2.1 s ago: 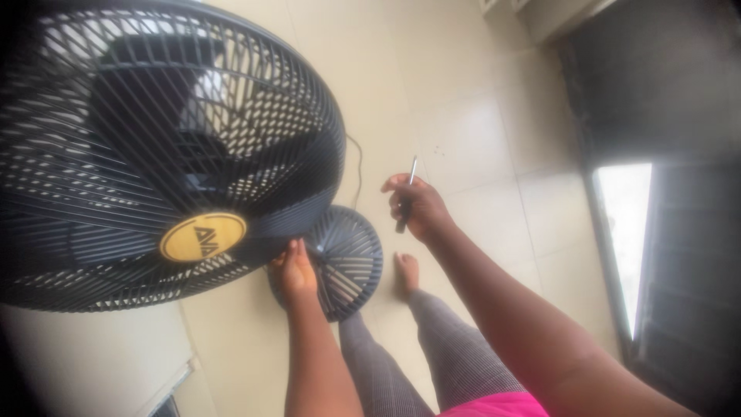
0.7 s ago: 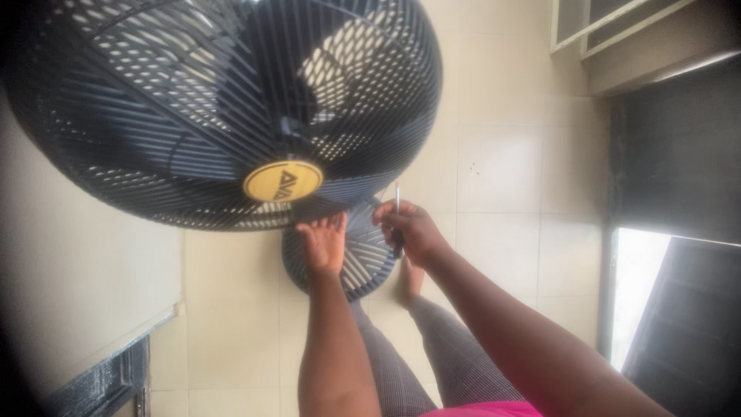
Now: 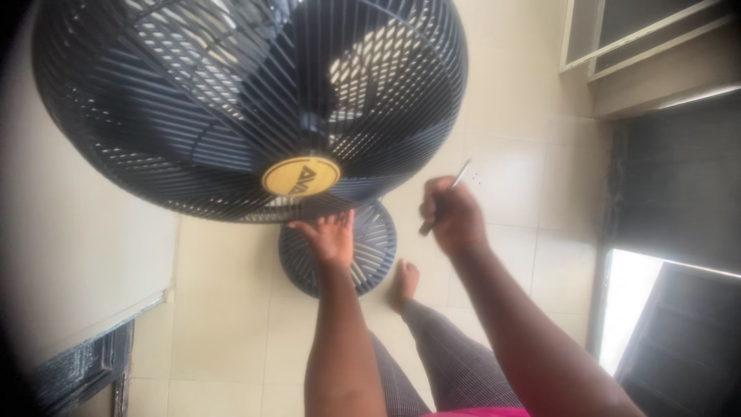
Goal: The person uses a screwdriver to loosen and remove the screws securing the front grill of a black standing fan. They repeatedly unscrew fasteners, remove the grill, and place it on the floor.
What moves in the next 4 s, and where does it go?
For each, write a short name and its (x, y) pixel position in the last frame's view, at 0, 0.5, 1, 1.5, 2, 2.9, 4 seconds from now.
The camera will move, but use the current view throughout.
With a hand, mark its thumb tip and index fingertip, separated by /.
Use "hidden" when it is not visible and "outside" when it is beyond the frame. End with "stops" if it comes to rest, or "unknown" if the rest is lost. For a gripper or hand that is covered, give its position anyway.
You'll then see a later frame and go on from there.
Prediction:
black standing fan: (276, 127) (264, 144) (277, 215) (304, 287) (318, 298) (359, 169) (359, 169)
black-handled screwdriver: (445, 198) (463, 163) (478, 192) (485, 245) (489, 261) (501, 173) (487, 157)
left hand: (288, 226)/(323, 206) (246, 247)/(266, 228) (256, 303)/(279, 274) (286, 339)/(314, 298) (324, 333)/(345, 317) (435, 181)/(450, 175) (436, 174)/(449, 169)
right hand: (445, 186)/(441, 189) (463, 142)/(460, 136) (467, 178)/(466, 174) (473, 234)/(470, 231) (479, 247)/(478, 246) (490, 170)/(489, 170) (485, 149)/(482, 144)

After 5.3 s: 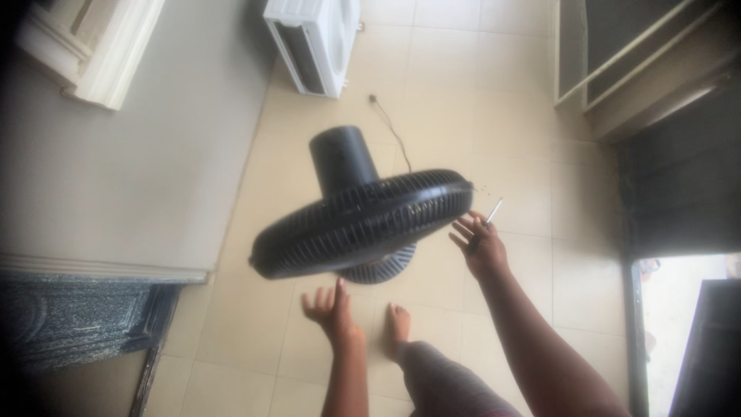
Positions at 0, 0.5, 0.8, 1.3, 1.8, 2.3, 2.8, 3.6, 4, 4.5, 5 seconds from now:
black standing fan: (361, 222) (375, 216) (377, 174) (387, 133) (386, 121) (400, 125) (386, 114) (378, 119) (373, 125) (370, 133) (371, 135)
black-handled screwdriver: (484, 226) (484, 206) (488, 173) (497, 145) (451, 159) (456, 160) (448, 169) (361, 217) (363, 211) (362, 208) (363, 202)
left hand: (344, 282)/(304, 296) (335, 259)/(254, 234) (325, 198)/(249, 160) (305, 167)/(278, 153) (308, 158)/(276, 150) (325, 171)/(287, 146) (326, 166)/(297, 148) (341, 165)/(307, 139) (343, 166)/(307, 141) (343, 165)/(310, 139) (343, 166)/(313, 141)
right hand: (477, 220)/(470, 215) (478, 202)/(477, 195) (482, 167)/(480, 163) (492, 140)/(485, 136) (448, 151)/(437, 147) (455, 155)/(442, 147) (445, 164)/(439, 160) (360, 223)/(358, 216) (363, 211)/(360, 216) (361, 211)/(362, 209) (363, 199)/(364, 203)

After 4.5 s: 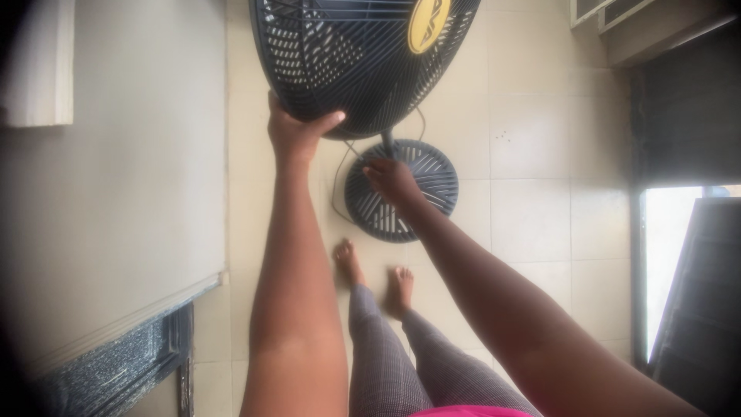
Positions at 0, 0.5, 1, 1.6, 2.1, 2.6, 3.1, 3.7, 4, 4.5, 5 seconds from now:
black standing fan: (368, 64) (370, 66) (372, 45) (372, 18) (370, 8) (364, 8) (365, 9) (369, 10) stops
right hand: (368, 170)/(367, 166) (369, 155)/(370, 160) (369, 157)/(368, 165) (372, 155)/(367, 161) (375, 154)/(375, 150) (372, 156)/(367, 167) (375, 155)/(366, 172) (375, 155)/(373, 170) (371, 161)/(373, 167) (371, 159)/(367, 172) (373, 159)/(363, 171)

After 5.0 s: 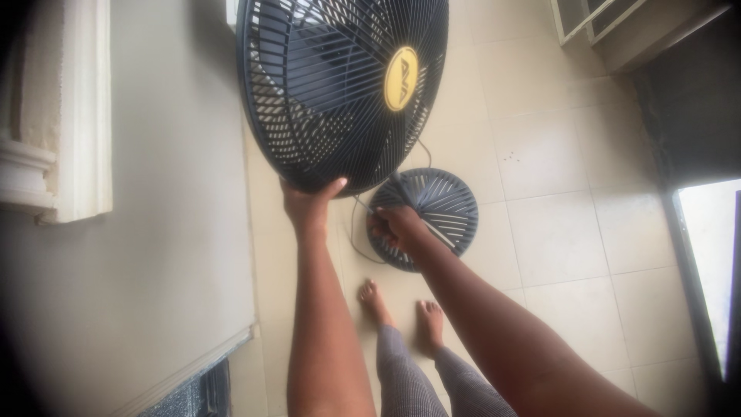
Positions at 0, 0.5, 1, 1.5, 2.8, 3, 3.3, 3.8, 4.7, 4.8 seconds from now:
black standing fan: (348, 93) (346, 94) (345, 95) (343, 95) (340, 107) (342, 108) (348, 109) (349, 129) (394, 203) (392, 209)
black-handled screwdriver: (375, 213) (374, 210) (373, 212) (378, 222) (378, 195) (380, 196) (395, 203) (460, 203) (490, 214) (488, 218)
left hand: (342, 183)/(293, 161) (341, 183)/(291, 163) (340, 184)/(291, 163) (340, 183)/(291, 163) (346, 179)/(297, 165) (348, 179)/(299, 166) (348, 184)/(298, 170) (330, 237)/(290, 216) (352, 289)/(310, 268) (349, 290)/(312, 275)
right hand: (379, 208)/(372, 220) (379, 210)/(378, 212) (377, 212)/(378, 217) (375, 232)/(380, 220) (358, 199)/(362, 199) (361, 200)/(364, 200) (377, 201)/(378, 203) (442, 201)/(444, 199) (475, 216)/(464, 212) (474, 218)/(462, 215)

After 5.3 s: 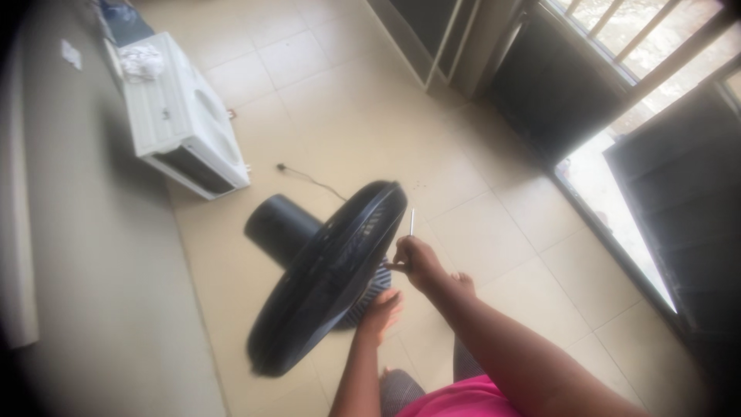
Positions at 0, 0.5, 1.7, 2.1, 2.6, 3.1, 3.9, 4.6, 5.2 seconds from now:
black standing fan: (324, 276) (324, 276) (324, 276) (324, 276) (324, 276) (324, 276) (350, 247) (315, 197) (292, 179)
black-handled screwdriver: (411, 239) (437, 204) (419, 153) (433, 173) (445, 187) (458, 201) (431, 179) (401, 136) (393, 123)
left hand: (400, 293)/(396, 291) (388, 222)/(400, 218) (384, 192)/(393, 185) (388, 196)/(398, 189) (402, 220)/(410, 208) (379, 280)/(381, 260) (340, 312)/(289, 323) (302, 279)/(262, 289) (282, 263)/(258, 276)
right hand: (396, 251)/(400, 248) (427, 208)/(426, 209) (410, 156)/(410, 157) (425, 173)/(422, 176) (434, 193)/(429, 190) (447, 208)/(434, 198) (423, 191)/(412, 177) (380, 162)/(383, 144) (385, 118)/(377, 125)

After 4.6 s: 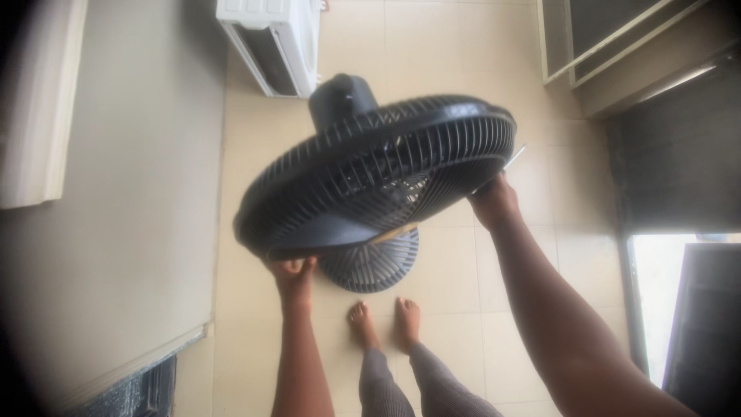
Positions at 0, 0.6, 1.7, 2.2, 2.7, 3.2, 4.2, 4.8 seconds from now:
black standing fan: (373, 183) (359, 154) (365, 134) (362, 128) (347, 117) (345, 102) (338, 114) (339, 114)
black-handled screwdriver: (500, 169) (498, 149) (508, 135) (503, 132) (496, 128) (433, 210) (413, 206) (411, 206)
left hand: (314, 260)/(267, 243) (303, 234)/(270, 228) (344, 211)/(287, 204) (357, 208)/(316, 203) (373, 194)/(337, 186) (374, 185)/(353, 180) (372, 194)/(358, 188) (373, 196)/(358, 188)
right hand: (461, 183)/(473, 166) (495, 140)/(477, 140) (506, 127)/(493, 133) (501, 121)/(489, 129) (488, 121)/(480, 122) (435, 209)/(425, 216) (414, 207)/(413, 212) (410, 208)/(412, 211)

